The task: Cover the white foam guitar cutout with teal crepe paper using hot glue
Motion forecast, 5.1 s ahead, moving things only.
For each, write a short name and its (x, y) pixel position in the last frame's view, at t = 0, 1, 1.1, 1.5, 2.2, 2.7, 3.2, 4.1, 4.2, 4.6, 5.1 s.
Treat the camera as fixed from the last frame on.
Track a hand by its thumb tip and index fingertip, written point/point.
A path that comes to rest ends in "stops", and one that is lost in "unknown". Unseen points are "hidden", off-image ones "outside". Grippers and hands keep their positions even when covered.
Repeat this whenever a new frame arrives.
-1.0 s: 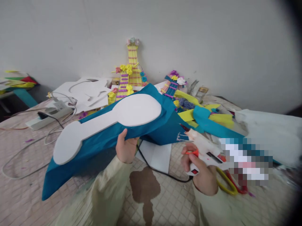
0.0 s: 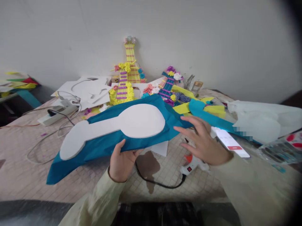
white foam guitar cutout: (117, 124) (125, 146) (125, 147) (126, 150) stops
teal crepe paper sheet: (119, 132) (126, 136) (126, 136) (126, 138) stops
left hand: (125, 138)/(129, 127) (150, 173)/(150, 165) (151, 171)/(150, 170) (150, 170)/(150, 170) (146, 166)/(147, 166) (147, 163)/(146, 163) stops
right hand: (183, 140)/(175, 131) (173, 151)/(168, 155) (172, 154)/(168, 156) (167, 158)/(165, 156) (162, 165)/(163, 157) (158, 166)/(161, 158) (160, 163)/(161, 158) (167, 155)/(166, 153) (166, 151)/(166, 152) (167, 158)/(165, 153) (164, 161)/(163, 154)

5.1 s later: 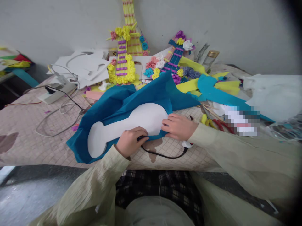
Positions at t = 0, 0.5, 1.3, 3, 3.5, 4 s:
white foam guitar cutout: (128, 126) (128, 126) (123, 119) (129, 132) (130, 136) (130, 137)
teal crepe paper sheet: (128, 114) (128, 115) (124, 109) (127, 142) (128, 147) (128, 148)
left hand: (148, 137)/(148, 138) (148, 141)/(149, 138) (131, 135)/(137, 127) (155, 171)/(163, 154) unknown
right hand: (166, 136)/(165, 130) (161, 139)/(163, 130) (201, 112)/(196, 116) (175, 153)/(181, 150) (173, 151)/(159, 148) (168, 150)/(160, 149)

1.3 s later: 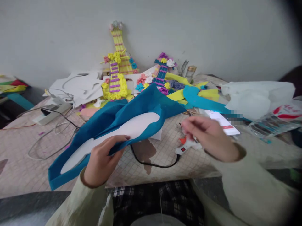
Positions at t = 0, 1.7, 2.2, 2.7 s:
white foam guitar cutout: (116, 134) (123, 145) (125, 149) (125, 150)
teal crepe paper sheet: (116, 124) (121, 156) (123, 160) (124, 161)
left hand: (124, 148)/(129, 140) (149, 182)/(157, 164) unknown
right hand: (181, 122)/(179, 125) (167, 161)/(172, 157) (166, 160)/(152, 158) (162, 159)/(154, 158)

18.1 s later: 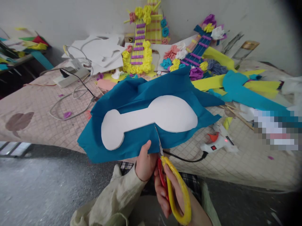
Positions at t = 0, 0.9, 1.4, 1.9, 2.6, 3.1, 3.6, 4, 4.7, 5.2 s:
white foam guitar cutout: (148, 116) (148, 116) (151, 114) (151, 112) (147, 110) (162, 112) (161, 113) (157, 112) (157, 109) (156, 110)
teal crepe paper sheet: (143, 126) (144, 126) (148, 123) (148, 122) (144, 120) (157, 102) (157, 100) (154, 98) (152, 100) (149, 103)
white hot glue gun: (222, 139) (222, 139) (222, 139) (222, 139) (227, 144) (246, 155) (277, 174) outside (239, 152) (235, 151)
yellow and red handled scissors: (166, 168) (171, 179) (256, 160) (264, 153) stops
left hand: (154, 139)/(173, 141) (145, 139)/(153, 130) (153, 142)/(152, 126) (159, 141)/(160, 127) (156, 133)/(151, 119) (184, 148)/(194, 140) (188, 150)/(185, 132) (174, 136)/(173, 130) (172, 117)/(174, 118) (173, 116)/(174, 119)
right hand: (164, 161)/(154, 172) (171, 183)/(165, 193) (253, 159)/(257, 159) (229, 153)/(221, 169) (217, 144)/(220, 159) unknown

